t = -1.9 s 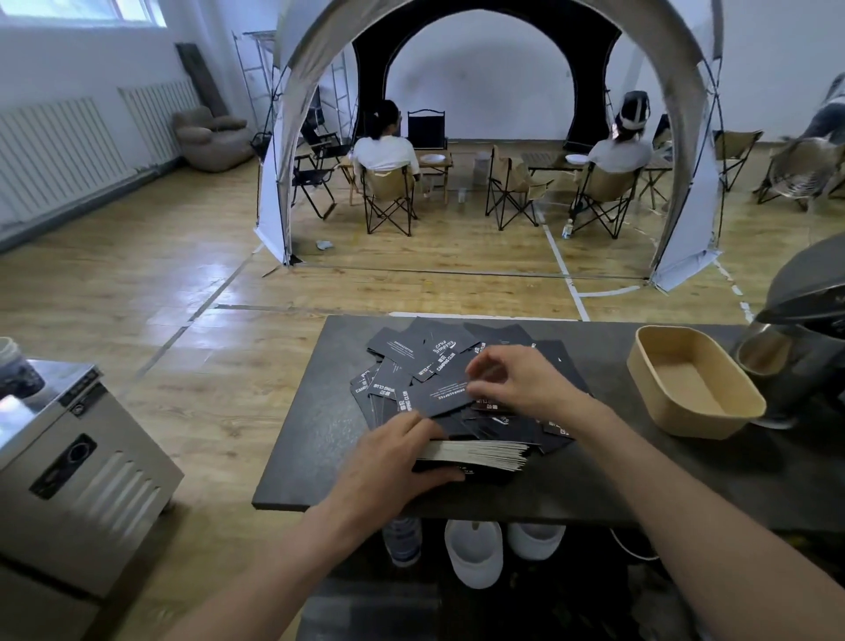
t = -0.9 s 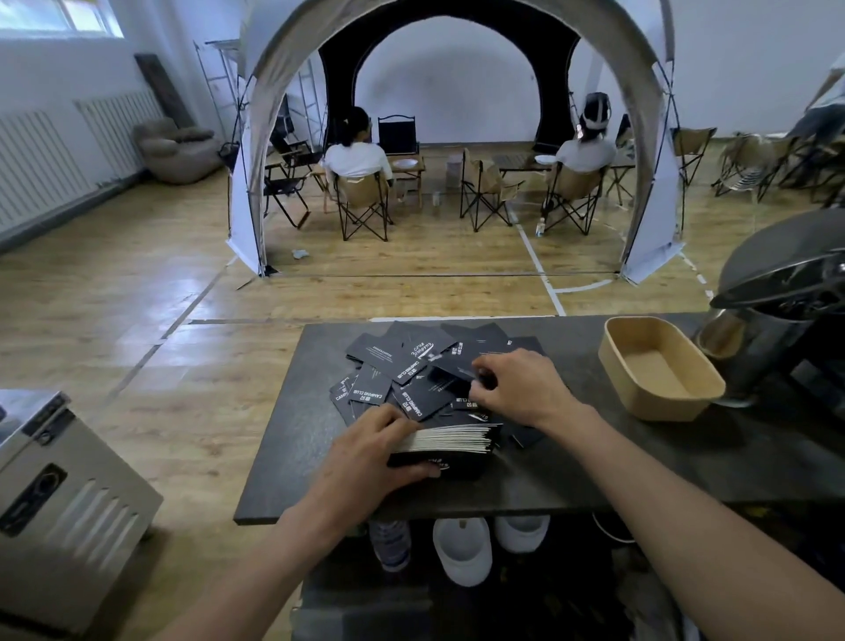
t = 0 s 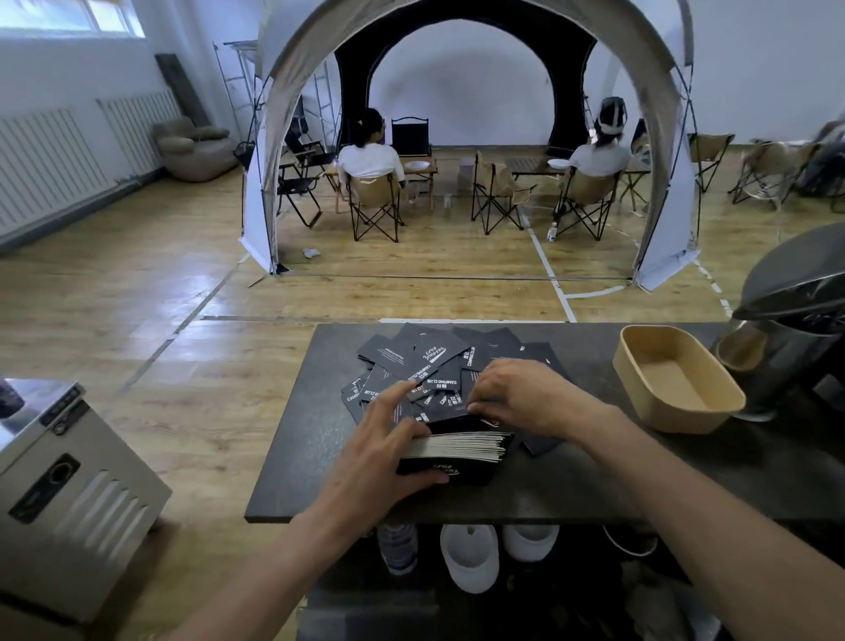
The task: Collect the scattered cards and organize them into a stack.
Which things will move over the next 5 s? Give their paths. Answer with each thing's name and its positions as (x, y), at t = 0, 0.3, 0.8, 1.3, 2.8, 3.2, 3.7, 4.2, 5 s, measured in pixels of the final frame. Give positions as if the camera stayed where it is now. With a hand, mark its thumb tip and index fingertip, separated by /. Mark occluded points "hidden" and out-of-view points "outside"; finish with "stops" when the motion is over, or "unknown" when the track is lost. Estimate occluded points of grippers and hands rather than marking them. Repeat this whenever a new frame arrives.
stack of black cards: (453, 452) (440, 444) (429, 449) (431, 447) (432, 449) (434, 453) (431, 443) (432, 450) (438, 457)
black printed card: (457, 422) (438, 425) hidden hidden hidden hidden hidden hidden hidden
black printed card: (383, 379) (383, 379) (389, 388) (437, 367) hidden hidden hidden hidden hidden
black printed card: hidden hidden hidden (478, 393) (443, 412) hidden hidden hidden hidden
black printed card: hidden hidden hidden hidden (435, 370) (436, 380) (421, 414) hidden hidden
black printed card: hidden hidden hidden (394, 382) (394, 382) (394, 382) (394, 382) (388, 398) hidden
left hand: (447, 478)/(428, 437) (427, 469)/(417, 408) (413, 471)/(396, 436) (425, 472)/(401, 420) (429, 469)/(382, 383) (429, 472)/(402, 447) (428, 468)/(386, 385) (427, 474)/(401, 437) (428, 477)/(422, 432)
right hand: (467, 408)/(467, 405) (441, 412)/(450, 421) (400, 389)/(414, 354) (488, 369)/(451, 362) (450, 405)/(444, 401) (456, 396)/(434, 356) (426, 400)/(435, 408) (409, 403)/(386, 380) (501, 427)/(467, 400)

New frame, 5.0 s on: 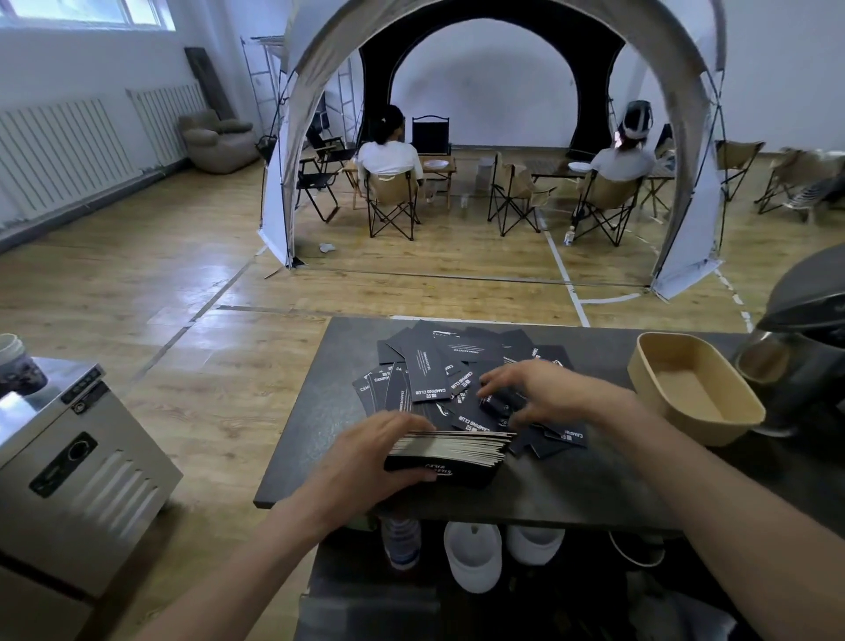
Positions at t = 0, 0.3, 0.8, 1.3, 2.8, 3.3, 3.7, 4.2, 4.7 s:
stack of black cards: (449, 453) (466, 451) (471, 454) (451, 444) (470, 442) (469, 441) (462, 439) (461, 446) (463, 448)
black printed card: (478, 407) (471, 403) (474, 433) hidden hidden hidden hidden hidden hidden
black printed card: hidden hidden hidden hidden (535, 402) (486, 412) hidden hidden hidden
black printed card: hidden hidden hidden hidden (446, 364) (446, 364) (446, 364) (435, 382) hidden
left hand: (438, 473)/(434, 427) (456, 473)/(446, 430) (461, 474)/(453, 414) (437, 463)/(426, 423) (464, 463)/(466, 411) (463, 468)/(447, 383) (451, 462)/(441, 419) (453, 467)/(437, 421) (453, 468)/(436, 423)
right hand: (513, 428)/(480, 399) (492, 413)/(474, 392) (484, 361)/(480, 372) (437, 367)/(404, 366) (525, 417)/(536, 386) (497, 409)/(493, 403) (475, 376)/(436, 342) (465, 384)/(448, 375) (479, 363)/(457, 351)

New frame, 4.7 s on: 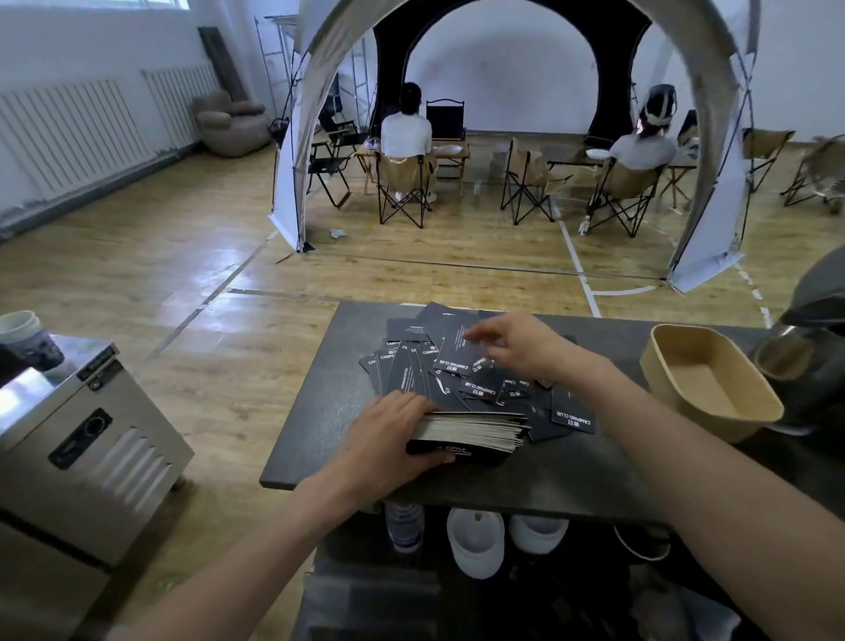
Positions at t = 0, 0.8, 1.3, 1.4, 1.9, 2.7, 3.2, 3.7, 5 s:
black printed card: (461, 349) (461, 401) hidden hidden hidden hidden hidden hidden hidden
black printed card: hidden (477, 358) (482, 360) (486, 365) (532, 379) (492, 358) hidden hidden hidden
left hand: (456, 455)/(440, 410) (458, 454)/(433, 362) (458, 454)/(437, 412) (458, 455)/(435, 413) (459, 454)/(439, 408) (463, 457)/(448, 396) (462, 457)/(445, 413) (462, 459)/(446, 372) (472, 462)/(446, 362)
right hand: (485, 351)/(463, 338) (491, 388)/(490, 394) (453, 379)/(479, 351) (453, 374)/(482, 364) (534, 348)/(534, 341) (520, 358)/(515, 355) (531, 380)/(483, 350) (513, 389)/(502, 383) (509, 384)/(515, 384)

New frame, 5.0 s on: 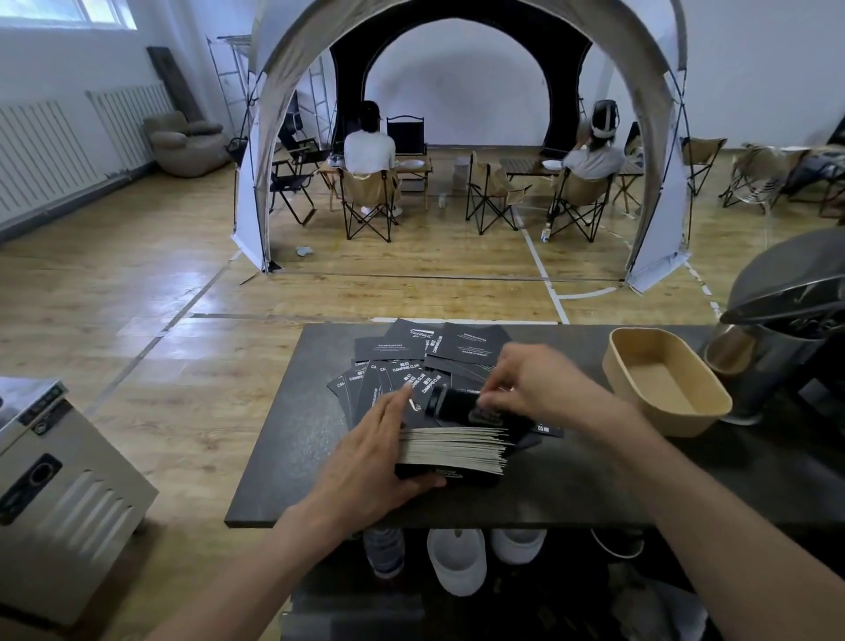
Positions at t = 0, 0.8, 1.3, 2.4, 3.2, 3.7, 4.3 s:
stack of black cards: (449, 452) (449, 451) (452, 454) (456, 447) (459, 444) (464, 445) (474, 447)
black printed card: hidden hidden hidden (454, 366) (484, 399) hidden hidden
black printed card: hidden hidden hidden hidden hidden (537, 389) (536, 411)
left hand: (446, 481)/(414, 381) (444, 481)/(412, 378) (445, 485)/(426, 429) (452, 478)/(442, 419) (452, 473)/(452, 401) (455, 474)/(454, 417) (474, 475)/(455, 413)
right hand: (477, 399)/(483, 398) (481, 402)/(481, 408) (477, 387)/(481, 371) (462, 388)/(468, 354) (502, 375)/(508, 355) (540, 383)/(545, 367) (537, 428)/(550, 405)

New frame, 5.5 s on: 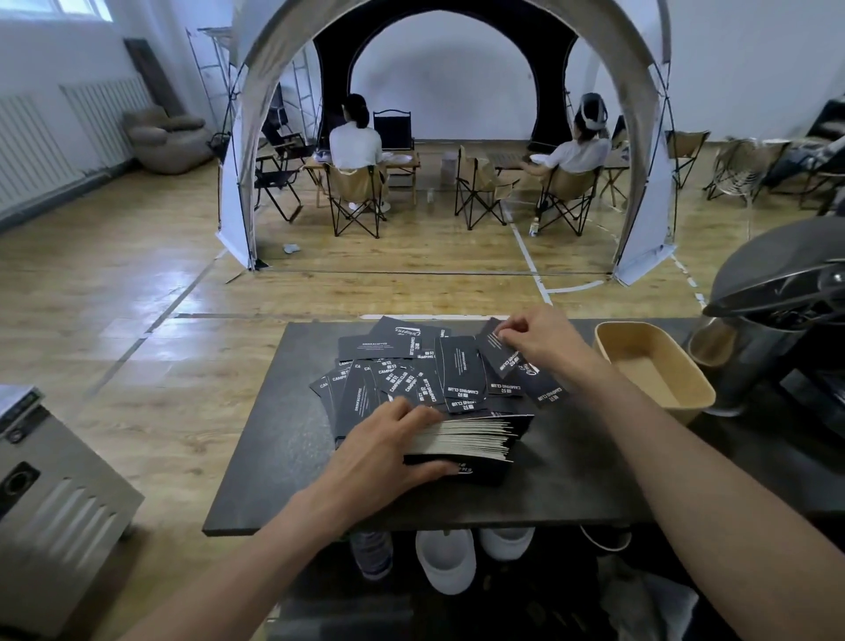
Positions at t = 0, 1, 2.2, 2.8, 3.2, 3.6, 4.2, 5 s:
black printed card: (462, 374) (465, 376) (475, 413) hidden hidden hidden hidden hidden
black printed card: hidden hidden (529, 355) (548, 384) (509, 363) (475, 421) hidden hidden
black printed card: hidden hidden (463, 369) (463, 369) (463, 369) (463, 369) (484, 382) (481, 424)
left hand: (459, 467)/(444, 414) (458, 464)/(428, 413) (470, 471)/(446, 389) (471, 474)/(455, 403) (469, 476)/(441, 386) (469, 475)/(451, 415) (467, 483)/(436, 427) (468, 488)/(444, 428)
right hand: (506, 333)/(500, 337) (491, 395)/(458, 368) (490, 401)/(481, 408) (533, 400)/(548, 374) (523, 381)/(518, 337) (489, 380)/(476, 407) (483, 363)/(469, 359) (465, 405)/(461, 397)

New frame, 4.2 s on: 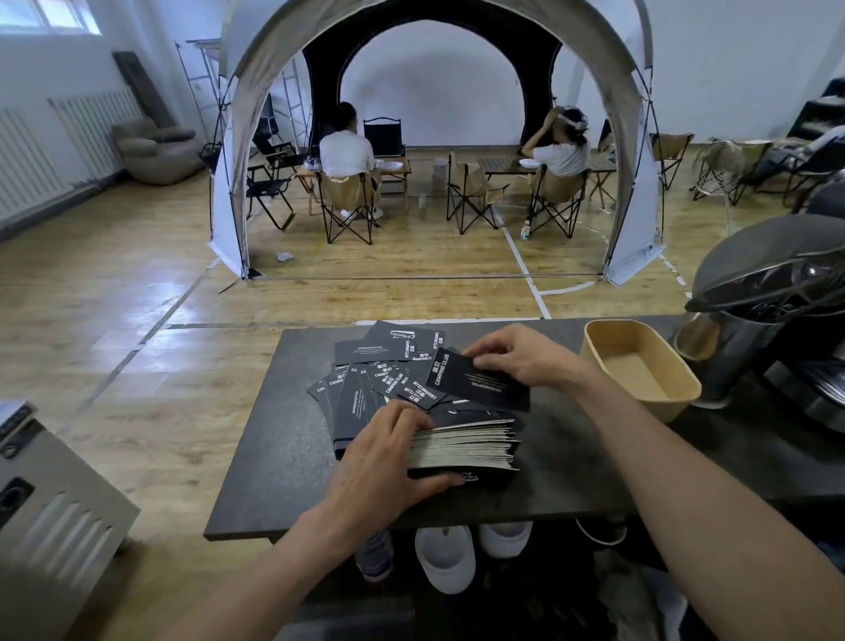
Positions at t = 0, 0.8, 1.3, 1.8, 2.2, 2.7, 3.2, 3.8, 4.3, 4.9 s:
stack of black cards: (461, 451) (462, 456) (448, 450) (447, 446) (448, 445) (447, 444) (448, 446) (449, 452) stops
black printed card: (478, 381) (475, 420) hidden hidden hidden hidden hidden hidden hidden hidden
black printed card: hidden (434, 379) (459, 381) hidden hidden hidden hidden hidden hidden hidden
black printed card: hidden hidden hidden (445, 380) (455, 387) (460, 397) hidden hidden hidden hidden
black printed card: hidden hidden hidden hidden hidden hidden hidden (467, 382) (467, 382) (484, 396)
left hand: (464, 480)/(432, 426) (465, 485)/(440, 428) (450, 482)/(419, 402) (449, 477)/(423, 413) (448, 475)/(422, 408) (450, 475)/(413, 386) (450, 477)/(420, 416) (450, 481)/(420, 425) stops
right hand: (476, 363)/(463, 360) (460, 405)/(456, 397) (462, 384)/(456, 364) (461, 397)/(457, 362) (461, 387)/(462, 390) (471, 389)/(466, 384) (481, 401)/(482, 378) (475, 415)/(492, 400) (490, 386)/(483, 382) (490, 427)/(483, 374)

